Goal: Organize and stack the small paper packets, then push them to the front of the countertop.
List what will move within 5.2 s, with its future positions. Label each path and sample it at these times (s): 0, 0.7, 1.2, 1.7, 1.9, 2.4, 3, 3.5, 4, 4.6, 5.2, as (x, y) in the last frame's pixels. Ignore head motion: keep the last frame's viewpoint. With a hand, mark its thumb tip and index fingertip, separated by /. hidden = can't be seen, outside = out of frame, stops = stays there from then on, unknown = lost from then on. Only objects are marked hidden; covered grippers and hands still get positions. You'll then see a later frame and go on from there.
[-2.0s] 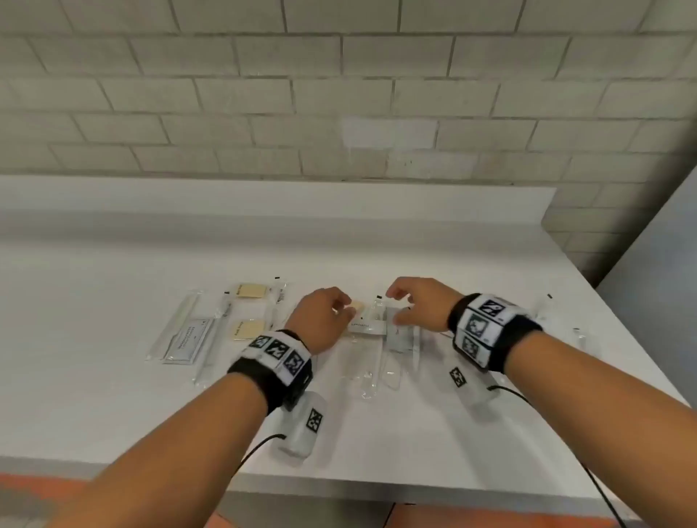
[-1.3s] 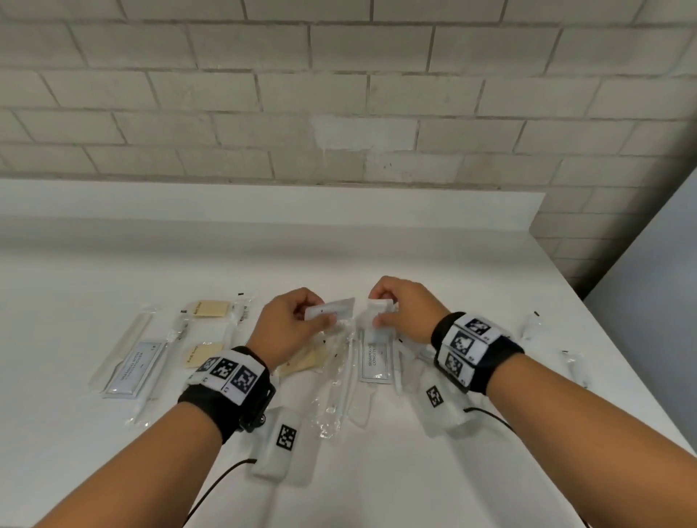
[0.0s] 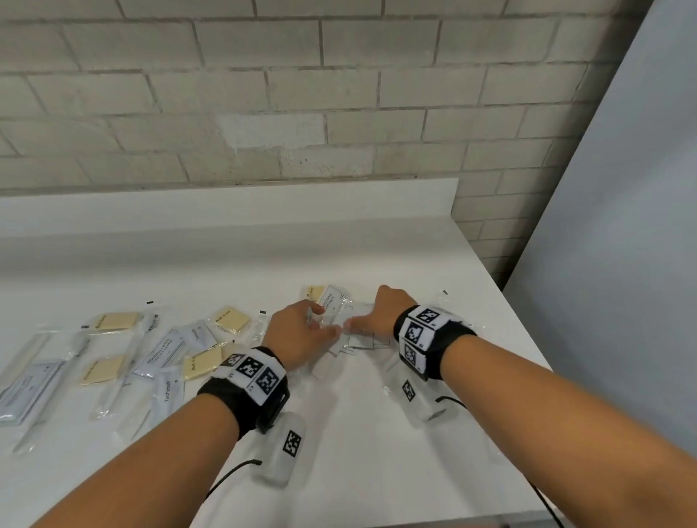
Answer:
stack of small white paper packets: (314, 319) (296, 305) (230, 330) (216, 380) (222, 387) (221, 368) (80, 360) (101, 350) (137, 349) (123, 337) (99, 350)
left hand: (338, 324)/(323, 312) (312, 301)/(314, 288) (204, 275)/(257, 290) (192, 304)/(263, 329) (214, 313)/(271, 340) (239, 326)/(242, 327) (113, 327)/(122, 327) (107, 310)/(137, 312) (163, 375)/(157, 348) (141, 336)/(139, 328) (126, 342)/(128, 335)
right hand: (344, 327)/(374, 308) (328, 259)/(318, 285) (274, 307)/(280, 309) (258, 339)/(256, 321) (267, 319)/(266, 308) (228, 369)/(237, 370) (178, 300)/(178, 297) (127, 305)/(127, 300) (174, 352)/(205, 317) (158, 346)/(161, 350) (151, 324)/(156, 338)

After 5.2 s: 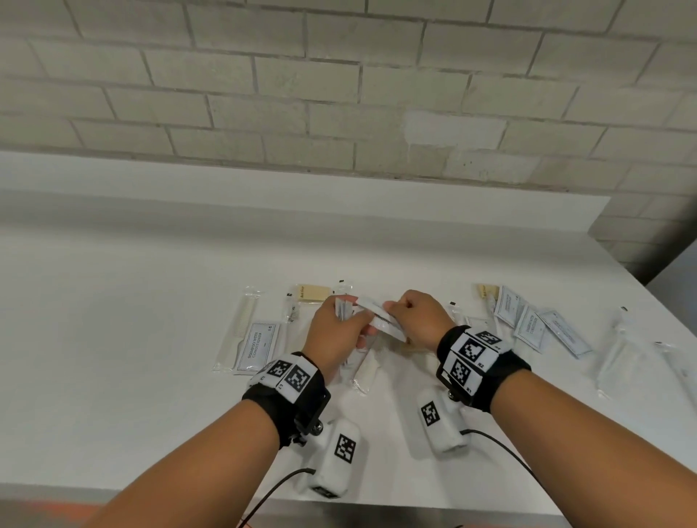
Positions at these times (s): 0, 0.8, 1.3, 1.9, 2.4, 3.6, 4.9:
stack of small white paper packets: (351, 318) (359, 342) (358, 326) (344, 300) (331, 263) (315, 210) (318, 209)
left hand: (368, 314)/(368, 308) (366, 279)/(382, 303) (359, 282)/(359, 283) (360, 313)/(352, 281) (336, 263)/(352, 261) (310, 213)/(292, 208) (311, 217)/(304, 206)
right hand: (384, 300)/(402, 315) (390, 318)/(390, 311) (353, 318)/(365, 302) (327, 352)/(322, 259) (341, 250)/(334, 243) (319, 213)/(335, 209) (324, 218)/(334, 211)

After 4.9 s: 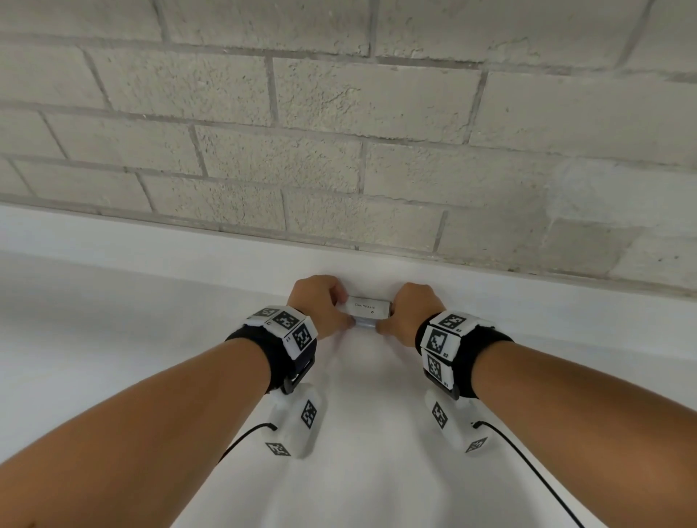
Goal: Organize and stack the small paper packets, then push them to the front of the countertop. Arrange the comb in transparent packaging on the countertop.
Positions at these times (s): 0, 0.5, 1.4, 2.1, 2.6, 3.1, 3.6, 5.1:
left hand: (354, 323)/(345, 303) (352, 323)/(341, 301) outside/(265, 491) outside outside outside outside outside
right hand: (376, 327)/(393, 310) (376, 327)/(394, 310) outside/(307, 522) outside outside outside outside outside

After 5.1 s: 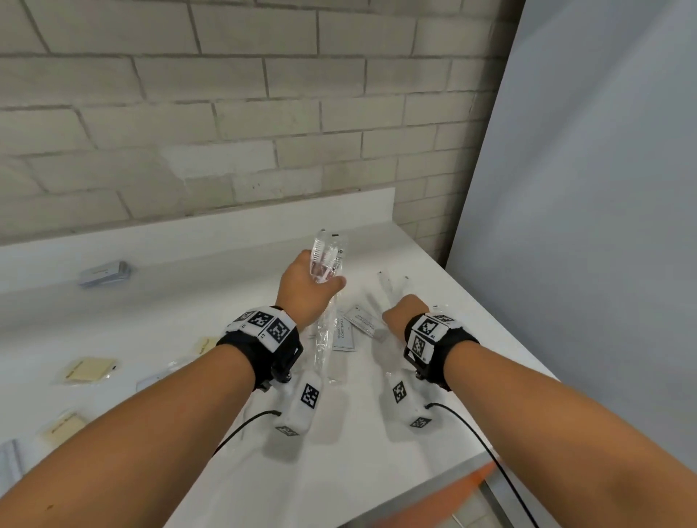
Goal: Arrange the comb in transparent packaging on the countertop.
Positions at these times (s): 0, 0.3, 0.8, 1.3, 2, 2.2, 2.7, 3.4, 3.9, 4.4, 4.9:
bunch of clear-wrapped toothbrushes: (326, 294) (371, 286) (384, 311) (226, 324) outside outside outside outside outside outside outside
bunch of clear-wrapped toothbrushes: (392, 294) (453, 294) (445, 310) (277, 292) outside outside outside outside outside (5, 320) (13, 317)
left hand: (344, 275)/(328, 258) (389, 272)/(375, 256) (402, 285)/(377, 274) (240, 296)/(216, 289) outside outside outside outside outside/(13, 310) outside/(13, 315) (16, 322)/(28, 311)
right hand: (391, 314)/(393, 311) (451, 317)/(471, 299) (436, 310)/(447, 305) (273, 292)/(282, 288) outside/(40, 303) outside/(43, 300) (8, 314)/(28, 312) (17, 315)/(50, 294) (17, 320)/(27, 312) (25, 327)/(32, 309) (28, 329)/(41, 305)

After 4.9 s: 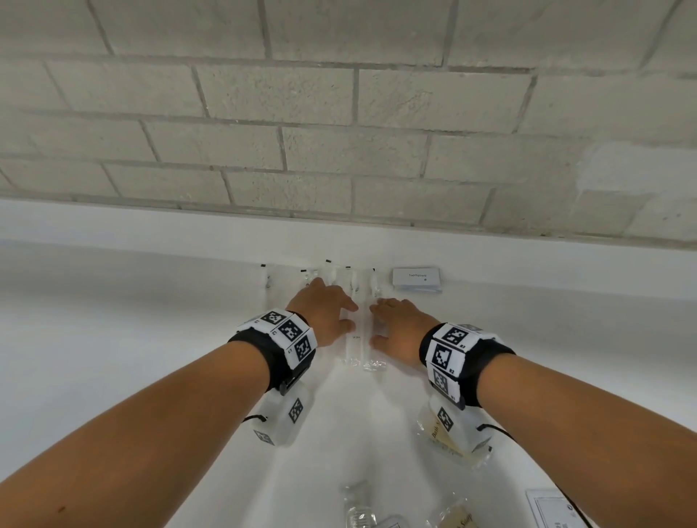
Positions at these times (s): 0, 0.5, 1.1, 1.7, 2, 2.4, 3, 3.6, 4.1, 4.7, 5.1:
bunch of clear-wrapped toothbrushes: (305, 310) (291, 313) (284, 310) (266, 321) (260, 322) (264, 325) (268, 328) (268, 330) (273, 318) (282, 308) (281, 310)
bunch of clear-wrapped toothbrushes: (359, 316) (350, 314) (353, 310) (351, 307) (356, 299) stops
left hand: (357, 320)/(358, 305) (317, 316)/(322, 299) (332, 318)/(333, 300) (280, 305)/(266, 300) (261, 317)/(256, 310) (267, 317)/(262, 312) (272, 322)/(273, 305) (268, 321)/(276, 308) (278, 324)/(280, 303) (284, 309)/(282, 295) (284, 309)/(281, 295)
right hand: (371, 336)/(371, 303) (338, 339)/(336, 307) (337, 341)/(339, 308) (308, 332)/(308, 315) (279, 351)/(273, 324) (277, 335)/(293, 322) (269, 330)/(304, 308) (301, 330)/(302, 328) (290, 338)/(298, 318) (293, 326)/(308, 308) (290, 324)/(302, 300)

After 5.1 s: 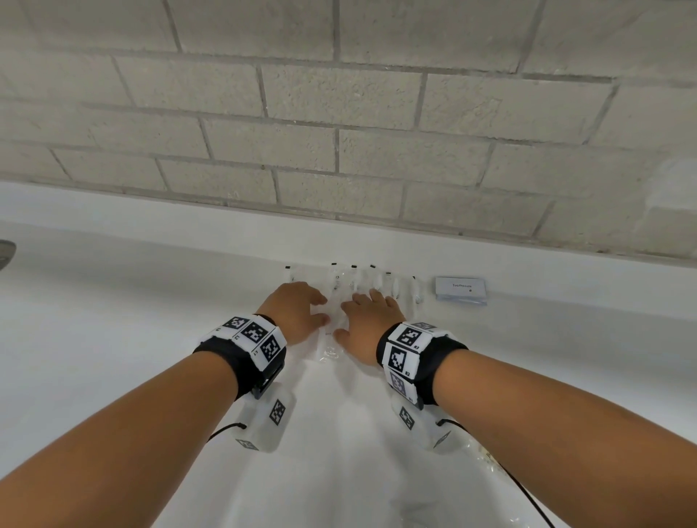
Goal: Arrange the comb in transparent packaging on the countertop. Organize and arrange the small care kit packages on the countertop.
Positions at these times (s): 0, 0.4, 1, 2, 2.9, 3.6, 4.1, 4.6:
bunch of clear-wrapped toothbrushes: (329, 314) (322, 311) (326, 309) (325, 307) (323, 308) (329, 329) stops
comb in transparent packaging: (413, 525) (413, 525) (413, 525) (413, 525) (413, 525) (413, 525) outside (439, 450)
white care kit packet: outside outside outside outside outside outside (436, 516) (541, 458)
left hand: (329, 312)/(324, 298) (287, 308)/(283, 295) (300, 299)/(303, 287) (289, 293)/(293, 286) (289, 296)/(291, 287) (403, 443)/(382, 398) outside/(396, 514) (500, 498)/(500, 450)
right hand: (336, 328)/(345, 304) (312, 339)/(319, 307) (315, 335)/(326, 300) (311, 333)/(322, 297) (308, 333)/(319, 297) (416, 517)/(418, 456) outside outside/(628, 496)

